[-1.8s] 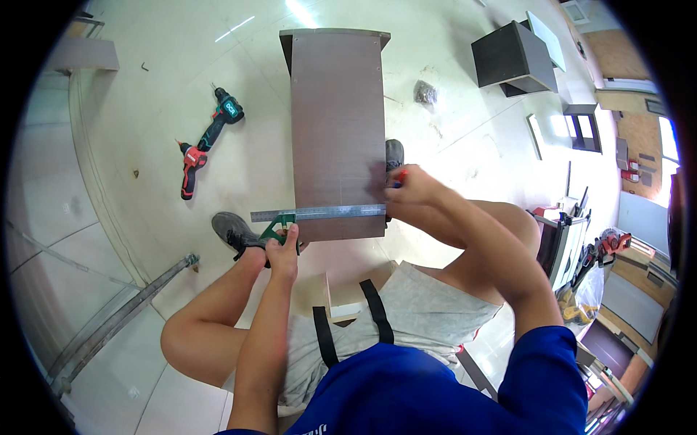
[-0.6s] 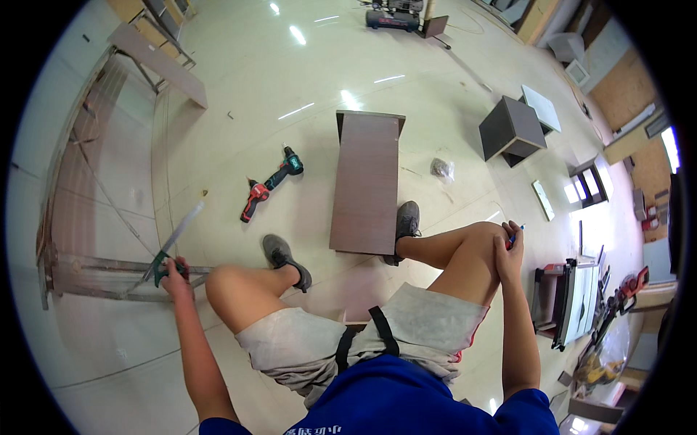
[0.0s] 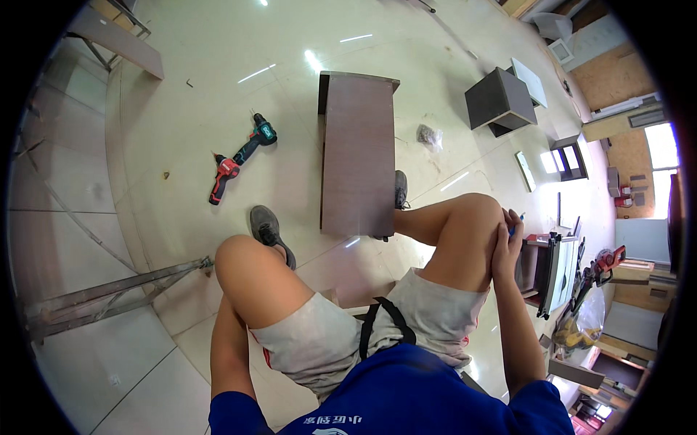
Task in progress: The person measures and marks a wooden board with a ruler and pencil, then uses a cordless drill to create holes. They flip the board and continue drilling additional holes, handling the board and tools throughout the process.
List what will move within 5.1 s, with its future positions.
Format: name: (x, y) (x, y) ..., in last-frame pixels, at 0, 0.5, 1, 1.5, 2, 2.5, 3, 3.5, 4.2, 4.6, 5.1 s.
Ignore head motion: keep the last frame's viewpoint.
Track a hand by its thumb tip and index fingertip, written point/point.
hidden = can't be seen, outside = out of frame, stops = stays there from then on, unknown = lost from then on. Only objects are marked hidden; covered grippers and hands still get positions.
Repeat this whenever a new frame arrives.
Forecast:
metal square ruler with green head: (212, 269) (253, 269) (246, 268) hidden hidden hidden hidden (258, 245) stops
red and blue pencil: (515, 226) (489, 216) (468, 209) (453, 204) (499, 181) (453, 231) (430, 253) (437, 222) (423, 210) stops
red cordless drill: (223, 175) (223, 175) (223, 175) (223, 175) (223, 175) (223, 175) (223, 175) (220, 186) (204, 196) (192, 175) (306, 249)
left hand: (261, 277)/(258, 277) (280, 316)/(278, 317) (273, 318)/(272, 318) (257, 233)/(261, 221) (265, 234)/(260, 219) (244, 262)/(252, 256) (224, 230)/(231, 230) (245, 162)/(238, 149) (212, 194)/(203, 194) (215, 183)/(204, 172) (337, 262)/(339, 249)
right hand: (505, 222)/(511, 211) (459, 210)/(461, 201) (425, 245)/(426, 243) (440, 233)/(439, 230) (484, 202)/(479, 192) (420, 252)/(416, 253) (410, 255)/(416, 252) (425, 231)/(429, 226) (425, 217)/(430, 208) (509, 175)/(504, 166) (379, 212)/(391, 211)

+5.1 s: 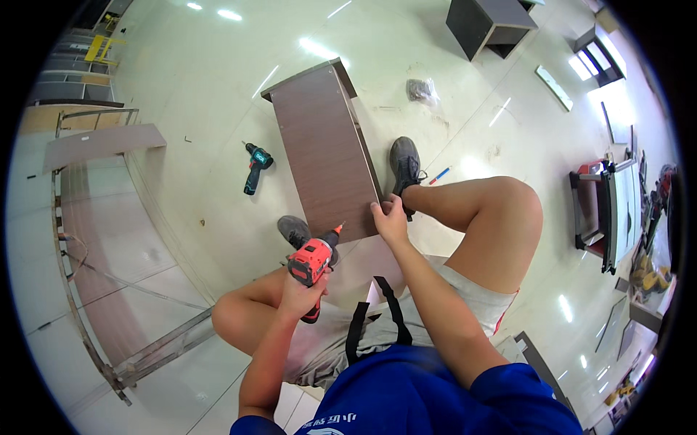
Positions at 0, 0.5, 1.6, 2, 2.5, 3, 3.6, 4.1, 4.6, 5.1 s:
red cordless drill: (313, 261) (306, 258) (324, 272) (358, 296) (359, 300) (359, 301) (359, 301) (359, 301) (358, 298) (335, 290)
left hand: (324, 277)/(325, 263) (323, 262)/(325, 254) (331, 269)/(327, 251) (346, 277)/(333, 255) (348, 275)/(335, 254) (347, 275)/(334, 252) (346, 275)/(333, 252) (347, 276)/(333, 253) (344, 270)/(332, 247) (321, 260)/(319, 242)
right hand: (374, 204)/(392, 195) (364, 204)/(370, 209) (348, 228)/(341, 238) (346, 226)/(332, 238) (345, 226)/(333, 237) (345, 225)/(333, 237) (344, 225)/(332, 237) (345, 225)/(333, 237) (346, 223)/(331, 236) (555, 114)/(540, 105)

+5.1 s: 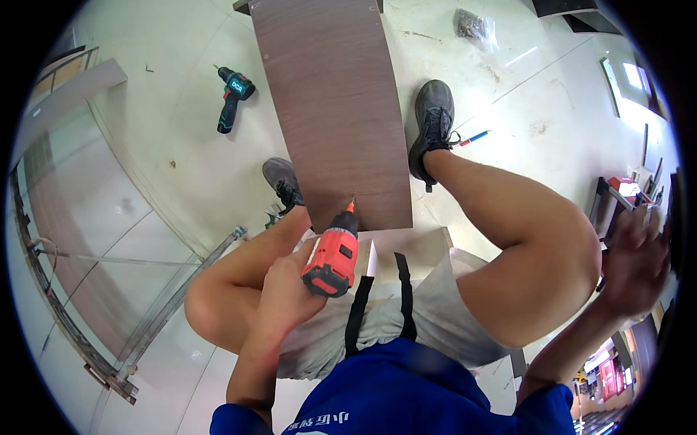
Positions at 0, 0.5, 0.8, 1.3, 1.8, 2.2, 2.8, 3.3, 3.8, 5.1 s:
red cordless drill: (332, 259) (335, 275) (331, 288) (332, 290) (330, 293) (327, 295) (331, 291) (337, 286) (340, 277) (340, 271)
brown wooden cabinet frame: (332, 103) (332, 103) (348, 95) (350, 97) (351, 97) (351, 95) (352, 102) (354, 107) stops
left hand: (331, 273)/(329, 245) (345, 291)/(336, 265) (339, 304)/(327, 276) (341, 306)/(331, 275) (340, 309)/(328, 282) (333, 310)/(325, 285) (340, 310)/(328, 276) (343, 299)/(331, 271) (348, 292)/(338, 266) (348, 287)/(343, 264)
right hand: (662, 252)/(657, 219) (454, 102)/(441, 97) (421, 91)/(399, 102) (401, 93)/(386, 100) (401, 93)/(387, 102) (399, 91)/(388, 101) (400, 94)/(387, 98) (402, 94)/(389, 97) (404, 93)/(387, 96) (402, 89)/(383, 92)

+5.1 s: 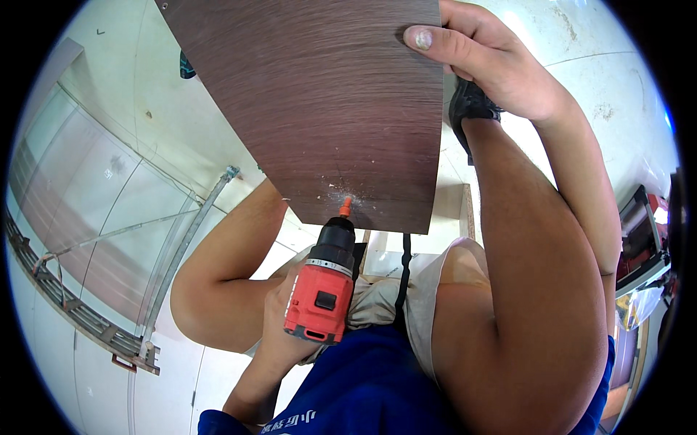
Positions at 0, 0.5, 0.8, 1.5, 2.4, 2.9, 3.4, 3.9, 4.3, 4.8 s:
red cordless drill: (322, 290) (323, 291) (324, 292) (322, 292) (321, 302) (254, 329) (167, 121) (198, 103) (207, 114) hidden
brown wooden cabinet frame: (321, 72) (323, 72) (323, 75) (322, 73) (322, 73) (329, 59) (341, 1) stops
left hand: (332, 308)/(324, 284) (335, 308)/(326, 283) (336, 309)/(328, 284) (336, 309)/(332, 294) (336, 312)/(332, 308) (290, 334)/(287, 312) (179, 133)/(167, 121) (220, 112)/(198, 106) (218, 131)/(207, 112) (186, 237)/(186, 220)
right hand: (414, 33)/(373, 34) (417, 33)/(376, 37) (418, 34)/(370, 32) (419, 36)/(376, 40) (422, 40)/(382, 43) (444, 43)/(419, 47) (497, 102)/(492, 95) (522, 106)/(519, 88) (524, 93)/(523, 77) (544, 100)/(545, 103)

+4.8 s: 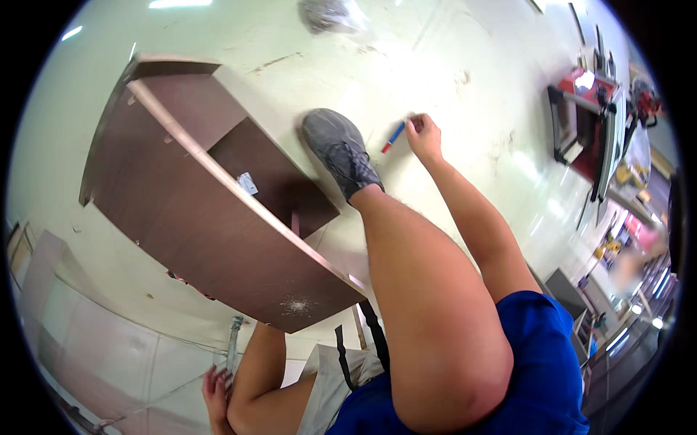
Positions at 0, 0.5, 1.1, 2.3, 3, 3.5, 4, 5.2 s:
brown wooden cabinet frame: (212, 196) (212, 196) (212, 196) (255, 197) (243, 215) (254, 160) (243, 151) (195, 239)
left hand: (219, 377)/(214, 366) outside/(226, 423) (174, 379)/(182, 373) (283, 244)/(298, 233) (286, 238)/(299, 228) (289, 231)/(295, 226) (271, 234)/(260, 226) (245, 235)/(246, 230)
right hand: (408, 121)/(413, 121) (444, 121)/(470, 107) (450, 127)/(467, 112) (342, 330)/(312, 295) (332, 267)/(346, 232) (338, 124)/(339, 124) (312, 119)/(316, 121) (302, 171)/(319, 165)

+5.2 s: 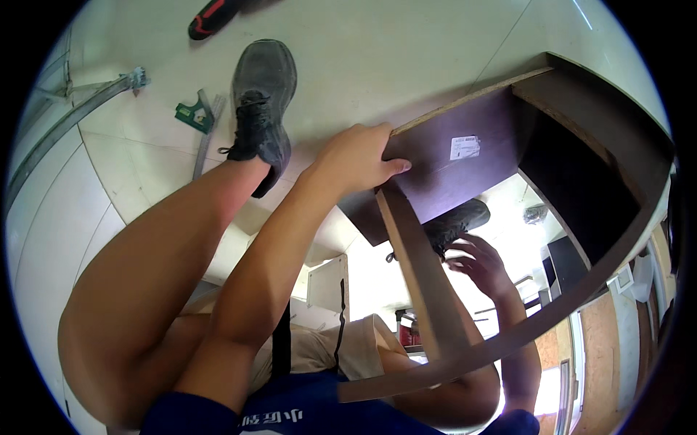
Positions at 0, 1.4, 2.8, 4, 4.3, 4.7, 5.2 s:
metal square ruler with green head: (203, 121) (203, 121) (203, 121) (203, 121) (203, 121) (197, 124) (190, 127)
brown wooden cabinet frame: (517, 223) (562, 258) (475, 211) stops
left hand: (412, 168)/(389, 138) (431, 219)/(421, 173) (363, 169)/(363, 144) unknown
right hand: (477, 247)/(461, 235) (546, 416)/(574, 410) (411, 337)/(406, 313) outside/(458, 428) (419, 416)/(442, 415) (435, 399)/(453, 397) (450, 386)/(460, 376)

